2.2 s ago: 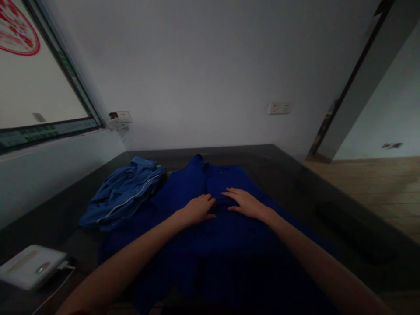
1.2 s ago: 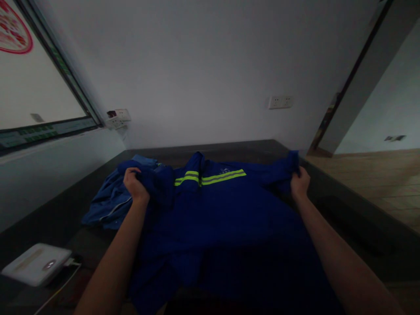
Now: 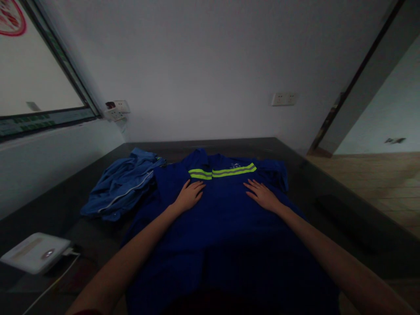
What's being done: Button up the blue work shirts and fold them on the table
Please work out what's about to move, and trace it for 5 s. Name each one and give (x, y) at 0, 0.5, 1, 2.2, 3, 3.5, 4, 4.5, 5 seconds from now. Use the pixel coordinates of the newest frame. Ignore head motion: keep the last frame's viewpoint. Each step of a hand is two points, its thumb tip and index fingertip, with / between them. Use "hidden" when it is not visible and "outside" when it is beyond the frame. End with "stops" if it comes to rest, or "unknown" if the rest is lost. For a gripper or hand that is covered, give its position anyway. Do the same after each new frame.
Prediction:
dark blue work shirt with neon reflective stripes: (217, 221) (216, 229) stops
left hand: (202, 192)/(207, 186) (199, 201)/(206, 194) (211, 181)/(212, 181) (212, 182)/(213, 180) (212, 180)/(212, 184) (215, 183)/(214, 186) (214, 183)/(215, 186) (214, 184)/(217, 183) (213, 181)/(213, 183)
right hand: (247, 193)/(244, 184) (248, 202)/(245, 191) (220, 180)/(217, 180) (218, 179)/(216, 178) (217, 179)/(216, 178) (218, 181)/(216, 179) (219, 180)/(216, 180) (218, 180)/(213, 182) (217, 181)/(212, 179)

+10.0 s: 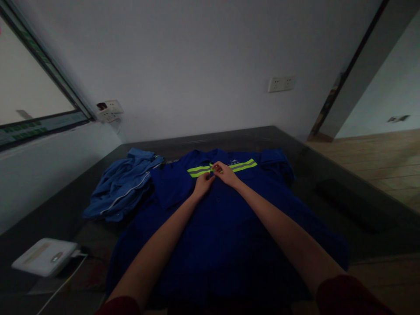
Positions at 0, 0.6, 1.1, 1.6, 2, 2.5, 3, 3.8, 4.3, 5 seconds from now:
right hand: (215, 173)/(213, 170) (215, 174)/(210, 175) (216, 176)/(209, 174) (218, 177)/(214, 174) (217, 177)/(216, 175) (223, 167)/(222, 167) (223, 169)/(221, 163) (220, 189)/(219, 190) (217, 192)/(219, 188) (218, 191)/(223, 188)

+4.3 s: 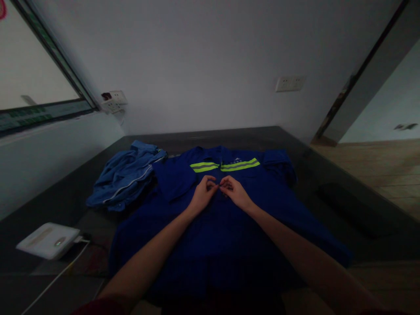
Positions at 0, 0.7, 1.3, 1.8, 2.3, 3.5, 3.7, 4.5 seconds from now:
left hand: (218, 186)/(216, 181) (221, 191)/(213, 194) (218, 188)/(216, 191) (219, 188)/(219, 192) (219, 186)/(217, 188) (217, 193)/(223, 185) (216, 193)/(222, 187) (208, 178)/(214, 176)
right hand: (220, 189)/(221, 185) (221, 188)/(225, 185) (220, 190)/(222, 189) (221, 192)/(224, 188) (220, 191)/(219, 185) (224, 187)/(223, 187) (224, 188)/(223, 189) (233, 175)/(233, 173)

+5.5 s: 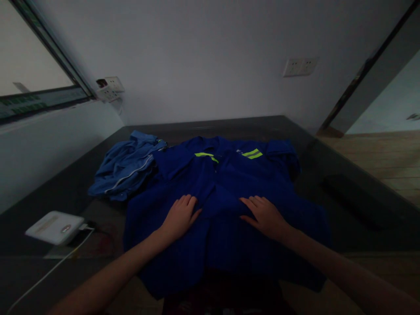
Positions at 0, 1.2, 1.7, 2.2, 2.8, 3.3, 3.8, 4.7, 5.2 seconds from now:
dark blue work shirt with neon reflective stripes: (220, 199) (220, 178) (218, 173) (218, 180) stops
left hand: (200, 209)/(196, 206) (207, 179)/(209, 168) (215, 163)/(214, 164) (217, 173)/(217, 169) (216, 170)/(215, 171) (218, 169)/(217, 170) (217, 164)/(216, 168) stops
right hand: (240, 215)/(238, 199) (233, 173)/(232, 165) (221, 162)/(218, 159) (226, 174)/(220, 169) (217, 168)/(216, 165) (220, 166)/(217, 164) (220, 161)/(219, 160) stops

